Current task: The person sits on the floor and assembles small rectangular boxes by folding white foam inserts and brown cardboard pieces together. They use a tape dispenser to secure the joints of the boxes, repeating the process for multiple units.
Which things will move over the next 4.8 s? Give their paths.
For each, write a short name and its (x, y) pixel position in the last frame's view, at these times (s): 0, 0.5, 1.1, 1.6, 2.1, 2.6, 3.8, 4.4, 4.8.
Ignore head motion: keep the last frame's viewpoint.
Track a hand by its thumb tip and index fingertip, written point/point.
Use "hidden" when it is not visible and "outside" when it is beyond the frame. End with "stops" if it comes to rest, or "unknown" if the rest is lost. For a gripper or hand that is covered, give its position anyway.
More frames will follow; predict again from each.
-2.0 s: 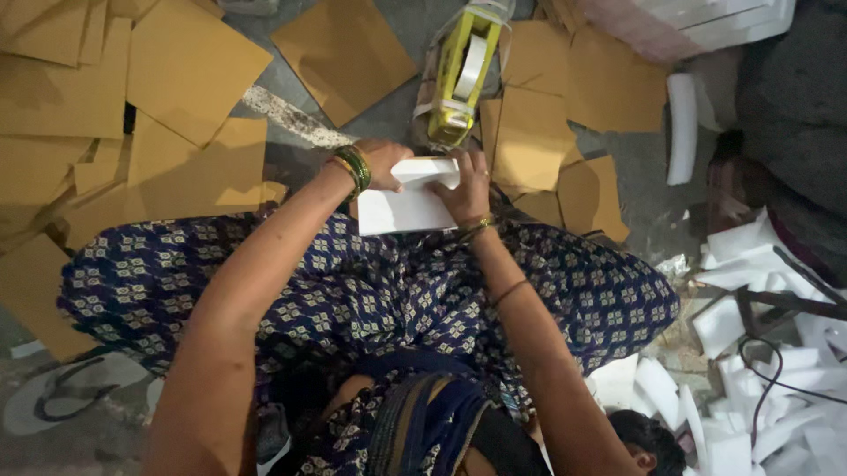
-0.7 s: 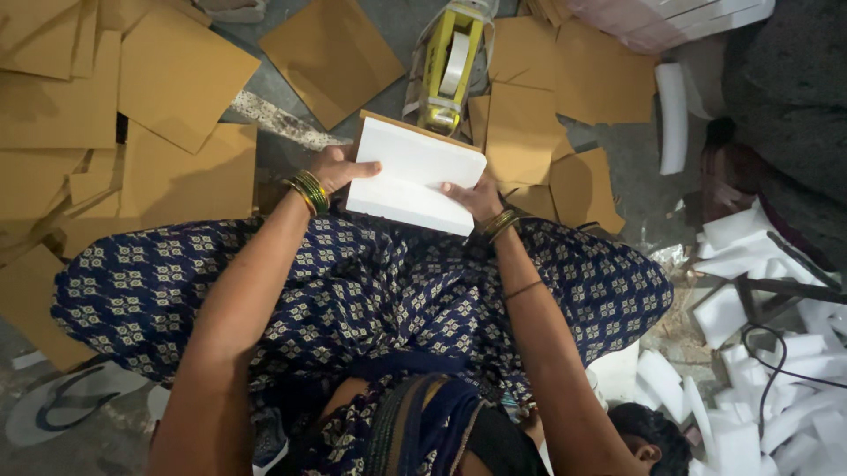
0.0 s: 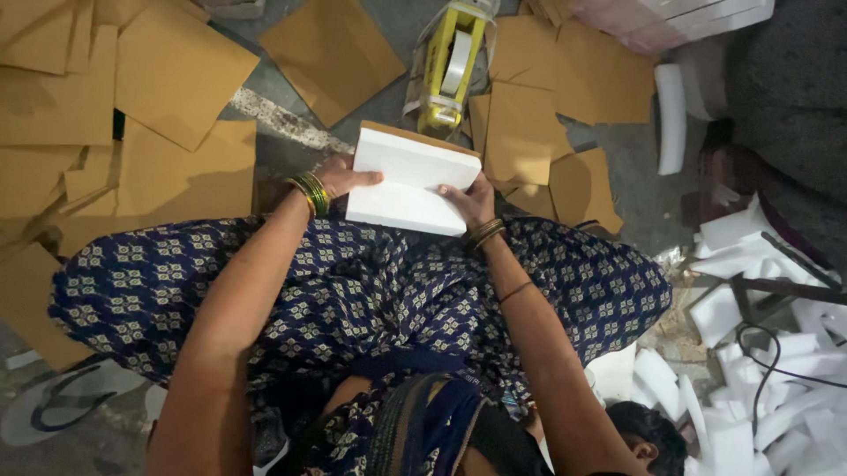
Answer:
white L-shaped foam piece: (412, 182) (406, 186) (414, 186) (461, 183) (433, 155) (430, 153) (378, 195) (369, 192) (365, 198)
creased brown cardboard sheet: (519, 134) (519, 134) (519, 123) (405, 196) (412, 196) (413, 196) (474, 160) (429, 184) (426, 181)
left hand: (380, 181)/(373, 173) (378, 183)/(379, 120) (399, 176)/(398, 151) (407, 163)/(401, 152) (401, 150)/(402, 148) (397, 150)/(406, 143) (382, 164)/(395, 141) (378, 170)/(394, 147) (394, 152)/(397, 137)
right hand: (441, 189)/(453, 173) (431, 186)/(442, 163) (519, 144)/(562, 125) (402, 217)/(403, 188) (410, 229)/(398, 194) (400, 230)/(399, 191) (469, 210)/(470, 194) (389, 250)/(430, 188) (413, 228)/(420, 189)

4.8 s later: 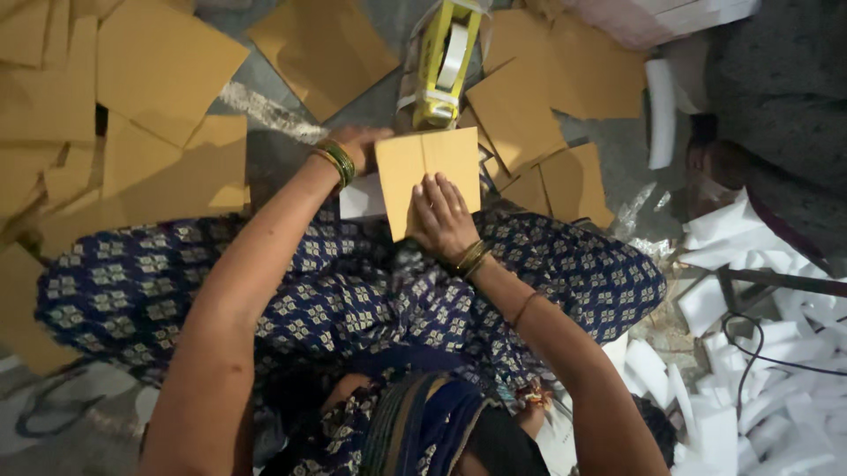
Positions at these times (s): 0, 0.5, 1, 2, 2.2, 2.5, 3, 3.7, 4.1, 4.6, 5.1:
white L-shaped foam piece: (361, 196) (418, 157) (422, 153) (420, 150) (419, 159) (416, 159) (407, 156) (411, 158) (417, 164) (416, 162) (416, 180)
creased brown cardboard sheet: (427, 178) (414, 195) (411, 190) (401, 188) (401, 198) (403, 197) (396, 195) (397, 196) (402, 203) (399, 204) (412, 209)
left hand: (390, 149)/(393, 133) (382, 162)/(391, 151) (409, 168)/(402, 156) (398, 176)/(390, 147) (399, 185)/(389, 155) (402, 187)/(396, 128) (389, 175)/(366, 128) (381, 133)/(374, 126) (398, 180)/(399, 158) (403, 182)/(408, 151) (400, 191)/(402, 168)
right hand: (411, 226)/(419, 186) (394, 221)/(395, 187) (353, 228)/(363, 180) (395, 204)/(405, 182) (499, 163)/(473, 156) (439, 183)/(438, 157) (426, 187)/(435, 166) (420, 187)/(428, 161) (424, 189)/(425, 170) (419, 196)/(426, 171) (429, 186)/(432, 164)

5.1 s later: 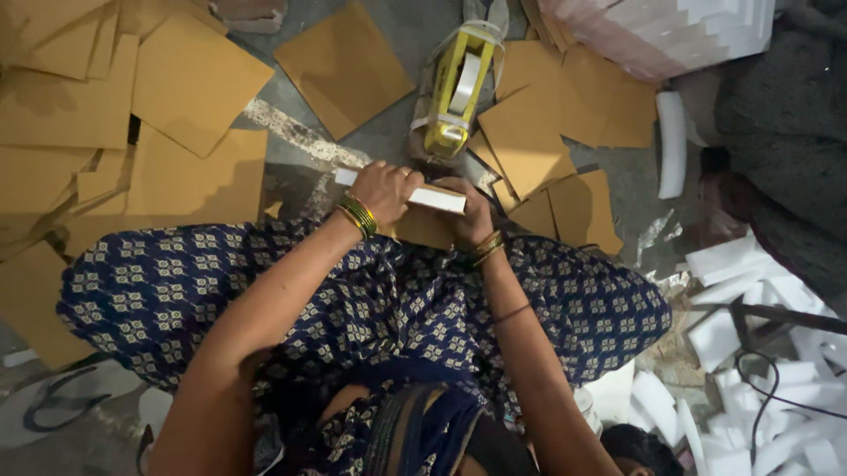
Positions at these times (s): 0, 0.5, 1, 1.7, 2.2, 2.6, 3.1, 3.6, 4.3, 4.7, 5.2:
white L-shaped foam piece: (423, 196) (425, 173) (417, 171) (429, 176) (426, 176) (425, 177) (425, 182) (425, 177) (439, 178) (434, 173) (446, 182)
creased brown cardboard sheet: (418, 223) (407, 210) (401, 211) (404, 217) (400, 215) (400, 215) (400, 220) (418, 215) (434, 214) stops
left hand: (407, 206)/(411, 184) (412, 188)/(421, 165) (410, 189)/(413, 167) (434, 200)/(415, 170) (422, 199)/(410, 172) (405, 179)/(410, 171) (410, 205)/(411, 175) (381, 176)/(377, 160) (405, 177)/(406, 157) (408, 177)/(413, 157) (411, 195)/(414, 162)
right hand: (436, 203)/(440, 181) (452, 190)/(458, 159) (450, 155)/(452, 159) (435, 204)/(438, 202) (453, 196)/(457, 199) (441, 151)/(439, 157) (448, 185)/(450, 178) (461, 203)/(460, 182) (484, 146)/(488, 141) (450, 138)/(449, 139) (415, 198)/(416, 196)

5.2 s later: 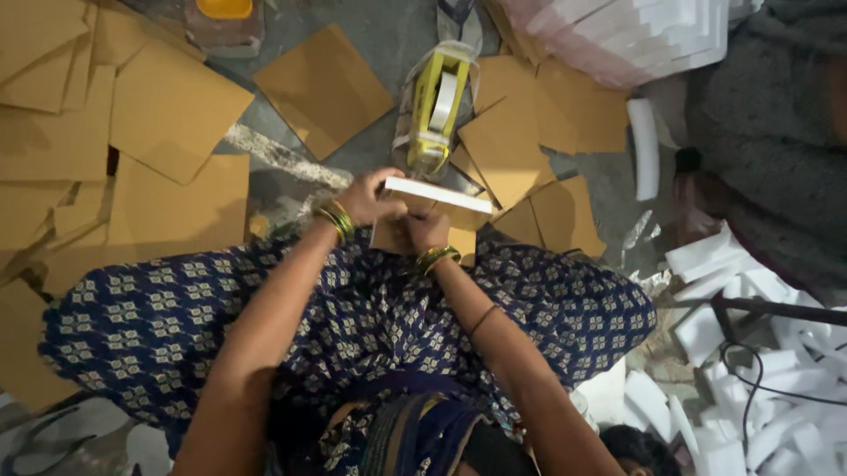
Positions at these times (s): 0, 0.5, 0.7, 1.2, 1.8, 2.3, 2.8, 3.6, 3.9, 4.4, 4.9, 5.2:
white L-shaped foam piece: (434, 194) (423, 188) (423, 196) (423, 197) (474, 132) (378, 44) (360, 182) (360, 179) (358, 183) (357, 181) (362, 182) (416, 184)
creased brown cardboard sheet: (426, 230) (427, 230) (429, 236) (432, 233) (473, 185) (309, 67) (379, 222) (377, 221) (377, 226) (377, 225) (387, 230) (407, 221)
left hand: (401, 209)/(402, 176) (410, 197)/(404, 167) (414, 206)/(407, 172) (410, 215)/(411, 189) (434, 197)/(429, 156) (286, 95)/(287, 85) (400, 199)/(409, 185) (419, 209)/(412, 186) (418, 207)/(410, 186) (415, 206)/(406, 190) (414, 201)/(423, 181) (380, 200)/(381, 179)
right hand: (404, 211)/(405, 209) (423, 165)/(433, 174) (410, 174)/(422, 167) (429, 187)/(425, 183) (489, 172)/(511, 166) (382, 279)/(383, 250) (464, 175)/(466, 179) (423, 221)/(427, 224) (447, 194)/(447, 198) (417, 184)/(413, 182) (423, 218)/(420, 181) (442, 207)/(442, 186)

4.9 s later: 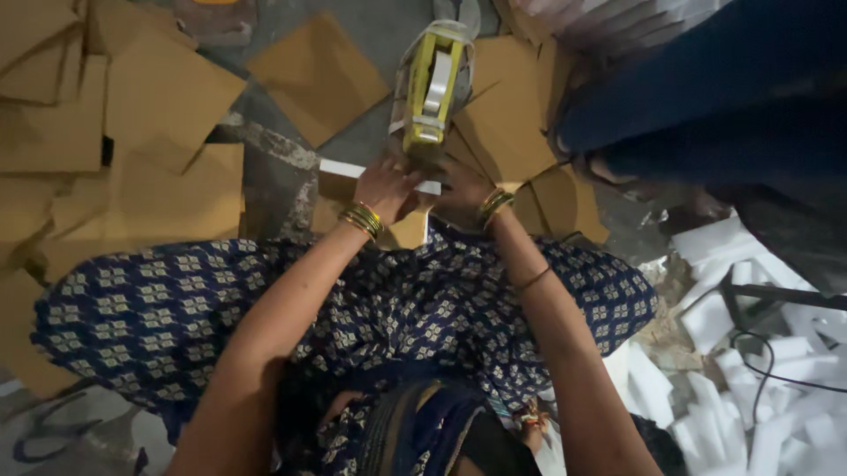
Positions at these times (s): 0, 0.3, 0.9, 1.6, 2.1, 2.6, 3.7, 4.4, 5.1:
white L-shaped foam piece: (357, 172) (413, 173) (424, 182) (434, 183) (421, 178) (420, 183) (415, 202) (426, 197) hidden
creased brown cardboard sheet: (384, 221) (405, 212) (419, 218) (425, 221) (416, 220) (419, 224) (429, 235) (438, 231) hidden
left hand: (411, 191)/(420, 170) (376, 190)/(378, 169) (385, 182)/(397, 162) (396, 194)/(396, 172) (404, 190)/(403, 172) (408, 192)/(405, 175) (402, 216)/(403, 193) (400, 226)/(389, 202) (364, 227)/(356, 215)
right hand: (421, 208)/(417, 170) (440, 197)/(440, 175) (432, 130)/(432, 131) (397, 206)/(404, 202) (422, 148)/(426, 157) (423, 156)/(422, 156) (411, 179)/(411, 171) (474, 208)/(464, 185) (567, 5)/outside

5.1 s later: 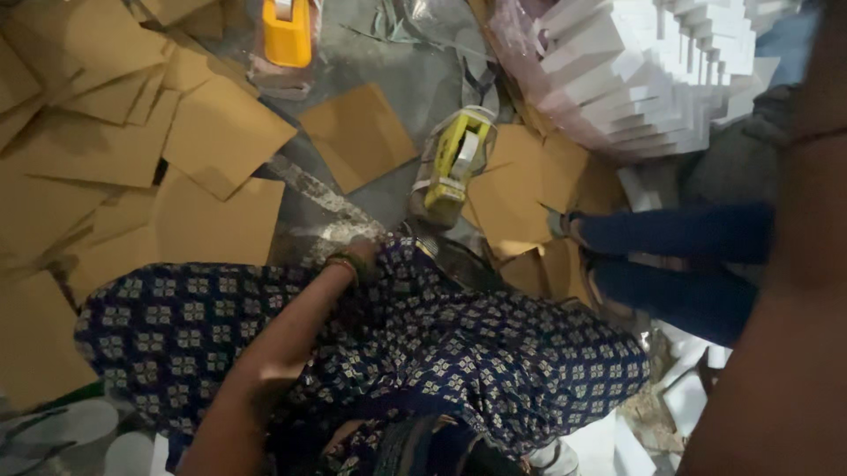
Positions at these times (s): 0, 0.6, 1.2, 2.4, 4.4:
white L-shaped foam piece: hidden hidden hidden (427, 257) (368, 260)
square brown cardboard sheet: (511, 205) (507, 205) (513, 198) (513, 198) (418, 257)
left hand: (377, 271)/(370, 259) (415, 282)/(417, 273) (406, 264)/(407, 248) (354, 201)/(343, 205) (414, 225)/(416, 216)
right hand: (578, 109)/(579, 72) (490, 231)/(502, 200) (540, 148)/(544, 132) (493, 258)/(476, 255) (432, 274)/(437, 247)

